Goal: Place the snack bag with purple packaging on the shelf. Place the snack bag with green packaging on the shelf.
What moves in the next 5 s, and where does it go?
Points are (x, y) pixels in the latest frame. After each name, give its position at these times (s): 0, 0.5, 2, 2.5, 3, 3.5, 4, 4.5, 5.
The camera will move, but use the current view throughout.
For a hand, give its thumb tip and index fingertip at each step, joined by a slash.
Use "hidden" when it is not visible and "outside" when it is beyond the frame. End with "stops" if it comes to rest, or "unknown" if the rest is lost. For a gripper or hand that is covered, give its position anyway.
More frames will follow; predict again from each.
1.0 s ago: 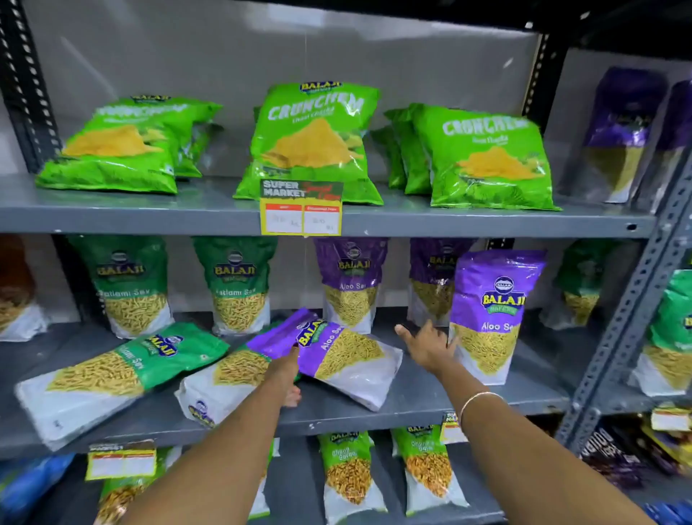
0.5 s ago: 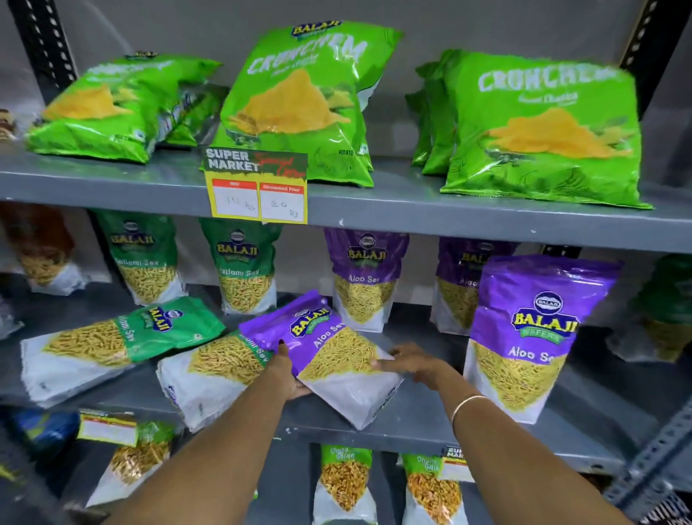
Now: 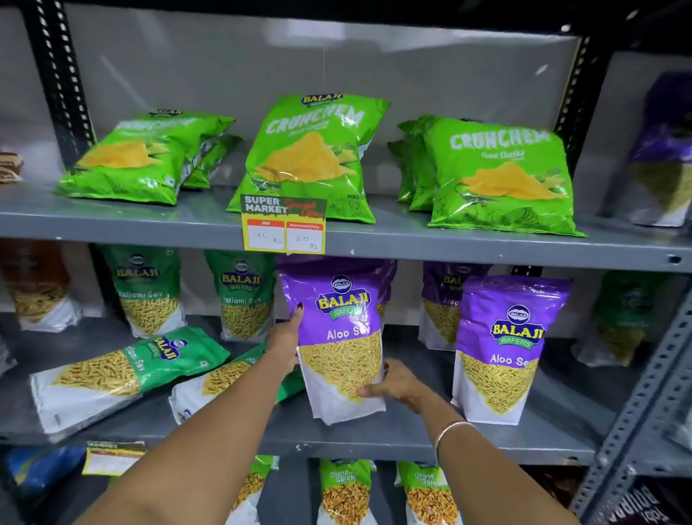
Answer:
purple Aloo Sev snack bag: (338, 338) (374, 342) stops
green Ratlami Sev snack bag: (225, 381) (225, 381) (226, 385) (230, 331) (232, 329) (237, 336) (229, 334) stops
green Ratlami Sev snack bag: (121, 373) (121, 373) (121, 373) (121, 373) (121, 373) (121, 373) (123, 371) (125, 376) (111, 349)
left hand: (303, 298)/(304, 323) (339, 317)/(344, 331) (198, 394)/(194, 396) (193, 386)/(203, 353) (212, 395)/(203, 364) (216, 406)/(204, 364) (170, 377)/(169, 354) (73, 361)/(79, 372) (47, 391)/(64, 382)
right hand: (360, 397)/(369, 376) (375, 402)/(402, 382) (224, 408)/(227, 415) (223, 382)/(245, 361) (238, 387)/(254, 360) (240, 392)/(265, 366) (235, 406)/(234, 408) (98, 380)/(91, 400) (70, 392)/(86, 378)

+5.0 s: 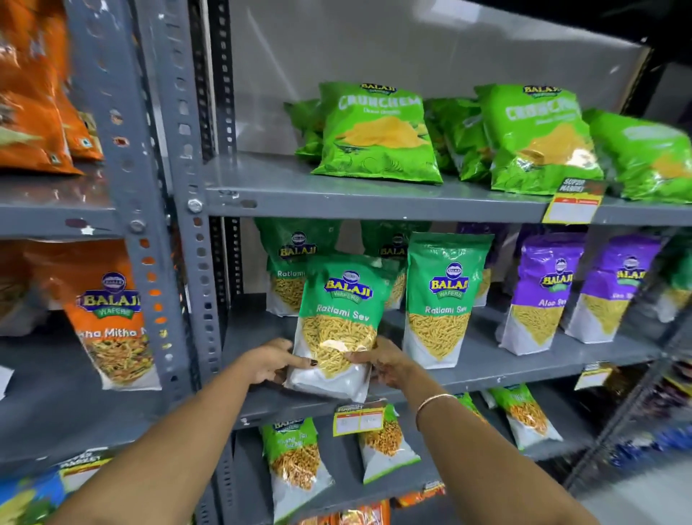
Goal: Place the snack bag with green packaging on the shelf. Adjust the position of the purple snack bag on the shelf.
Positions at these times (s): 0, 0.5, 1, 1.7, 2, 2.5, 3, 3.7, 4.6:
green Ratlami Sev snack bag: (443, 299) (443, 299) (443, 299) (443, 299) (443, 299) (443, 299) (443, 299) (431, 299) (422, 300)
green Ratlami Sev snack bag: (339, 325) (338, 301) (330, 313) (321, 312) (320, 311) (317, 312) (297, 314) stops
left hand: (316, 368)/(306, 360) (325, 359)/(308, 335) (322, 368)/(299, 345) (284, 267)/(289, 282) (294, 292)/(286, 297) (301, 335)/(286, 342) (417, 348)/(385, 333) (417, 356)/(391, 342) (532, 338)/(501, 329)
right hand: (346, 364)/(344, 351) (349, 347)/(361, 313) (341, 360)/(357, 331) (352, 260)/(356, 260) (344, 295)/(353, 290) (334, 343)/(350, 340) (453, 350)/(456, 335) (440, 352)/(438, 331) (546, 342)/(539, 324)

